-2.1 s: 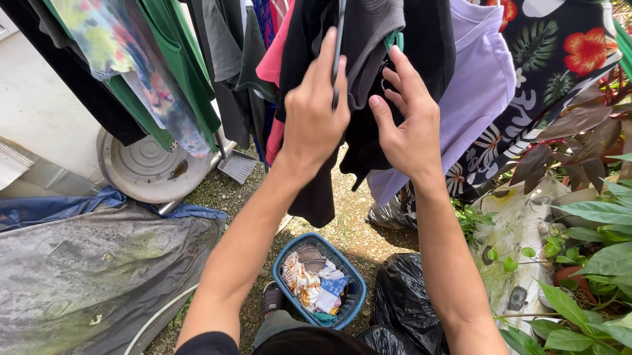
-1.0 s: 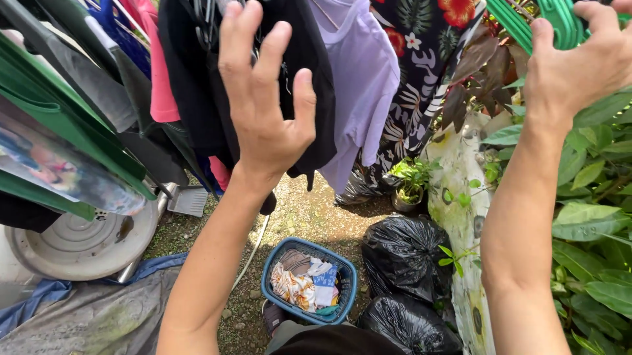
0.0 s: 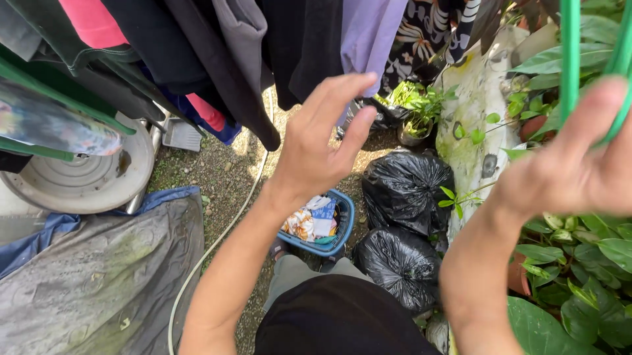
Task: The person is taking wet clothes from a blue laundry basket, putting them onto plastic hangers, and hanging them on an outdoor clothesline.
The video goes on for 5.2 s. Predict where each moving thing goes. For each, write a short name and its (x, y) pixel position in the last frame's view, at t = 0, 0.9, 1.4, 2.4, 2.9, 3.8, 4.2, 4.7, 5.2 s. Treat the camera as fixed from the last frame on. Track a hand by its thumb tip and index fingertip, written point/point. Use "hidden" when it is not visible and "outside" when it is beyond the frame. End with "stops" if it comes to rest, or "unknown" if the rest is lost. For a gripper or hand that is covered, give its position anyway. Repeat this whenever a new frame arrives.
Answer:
green plastic hanger: (450, 99) (333, 223) (315, 200) (291, 244) (293, 224) (260, 251) (259, 226) (235, 224) (297, 240)
black shirt with yellow trim: hidden hidden hidden (335, 219) (322, 221) (315, 221) (327, 218) (316, 201) (313, 179)
left hand: (370, 111)/(373, 81) (313, 219)/(309, 212) (303, 212)/(300, 214) (304, 246)/(303, 245) (304, 228)/(299, 231) (265, 250)/(257, 249) (302, 228)/(290, 213) (267, 197)/(251, 192) (317, 202)/(311, 180)

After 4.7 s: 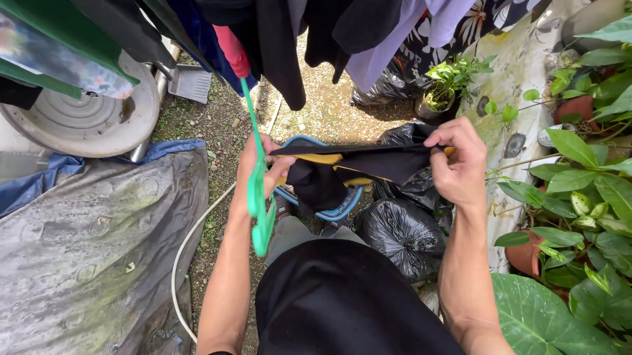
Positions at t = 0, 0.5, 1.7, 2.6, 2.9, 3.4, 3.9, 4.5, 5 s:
green plastic hanger: (258, 182) (321, 204) (278, 200) (204, 207) (179, 219) (113, 205) (219, 154) (235, 170) (289, 150)
black shirt with yellow trim: (346, 166) (346, 142) (329, 169) (277, 135) (282, 138) (291, 170) (300, 156) (347, 147) (323, 163)
left hand: (293, 157)/(277, 151) (345, 167)/(341, 143) (329, 174)/(321, 162) (268, 163)/(253, 172) (238, 165)/(224, 176) (183, 156)/(169, 168) (216, 168)/(197, 175) (222, 176)/(204, 174) (278, 141)/(284, 138)
right hand: (435, 148)/(427, 143) (380, 148)/(397, 142) (329, 161)/(324, 154) (306, 159)/(316, 154) (356, 151)/(354, 148) (361, 160)/(372, 151) (384, 154)/(355, 139) (373, 160)/(355, 125) (351, 161)/(348, 148)

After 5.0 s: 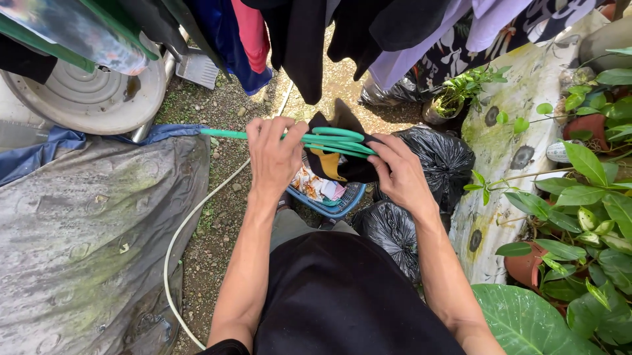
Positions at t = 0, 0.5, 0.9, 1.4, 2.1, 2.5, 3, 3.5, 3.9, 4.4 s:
green plastic hanger: (308, 141) (324, 144) (362, 127) (392, 140) (406, 132) (410, 143) (395, 129) (383, 122) (369, 127) (377, 139)
black shirt with yellow trim: (341, 158) (349, 169) (362, 161) (360, 161) (362, 143) (375, 140) (373, 154) (371, 151) (373, 145) (361, 149)
left hand: (297, 131)/(305, 129) (313, 130)/(340, 124) (346, 156)/(342, 157) (291, 117)/(301, 109) (305, 132)/(327, 127) (325, 128)/(321, 95) (312, 121)/(306, 118) (335, 134)/(332, 100) (320, 118)/(321, 118) (319, 131)/(328, 126)
right hand: (370, 158)/(368, 144) (372, 160)/(363, 144) (395, 153)/(393, 141) (426, 168)/(417, 164) (429, 159)/(424, 157) (435, 152)/(427, 151) (431, 166)/(459, 128) (458, 151)/(445, 150) (504, 131)/(510, 114) (435, 136)/(445, 121)

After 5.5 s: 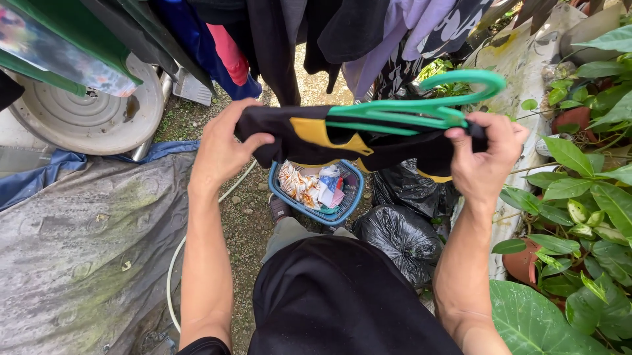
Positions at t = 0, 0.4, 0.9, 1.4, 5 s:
green plastic hanger: (410, 111) (435, 112) (453, 110) (387, 141) hidden
black shirt with yellow trim: (355, 141) (365, 141) (373, 140) (364, 160) (556, 5)
left hand: (272, 136)/(258, 112) (244, 135)/(242, 131) (225, 149)/(231, 167) (261, 153)/(256, 124) (403, 151)/(400, 121)
right hand: (451, 125)/(466, 125) (477, 124)/(490, 126) (492, 129)/(504, 129) (431, 146)/(445, 141) unknown

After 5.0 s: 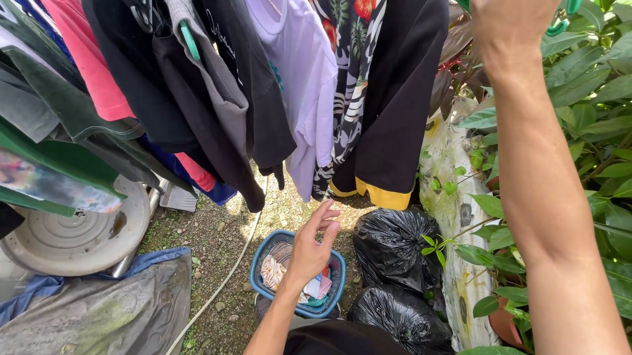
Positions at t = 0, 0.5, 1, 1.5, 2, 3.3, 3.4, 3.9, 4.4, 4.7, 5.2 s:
green plastic hanger: hidden (462, 101) (377, 244) (317, 271) (334, 256) (302, 255) (301, 255) (303, 267) (305, 253) (299, 261) (293, 262)
left hand: (337, 224)/(333, 200) (337, 248)/(335, 227) (326, 278)/(319, 259) (303, 276)/(291, 266) (297, 278)/(298, 273) (300, 286)/(296, 277) (299, 285)/(295, 278) (292, 290)/(294, 289) (293, 279)/(297, 277) (292, 286)/(295, 285) (291, 287)/(294, 286)

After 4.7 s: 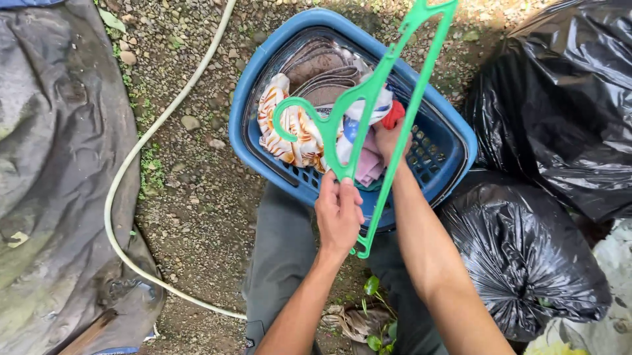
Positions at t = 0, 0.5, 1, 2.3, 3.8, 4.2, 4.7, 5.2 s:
green plastic hanger: (370, 113) (354, 113) (306, 123) hidden hidden hidden hidden hidden
red garment: (393, 114) (387, 131) (408, 176) hidden hidden hidden hidden hidden
left hand: (344, 183)/(349, 175) (338, 180)/(344, 174) (308, 201)/(309, 198) unknown
right hand: (376, 121)/(392, 118) (386, 139)/(390, 146) (409, 225)/(422, 236) unknown

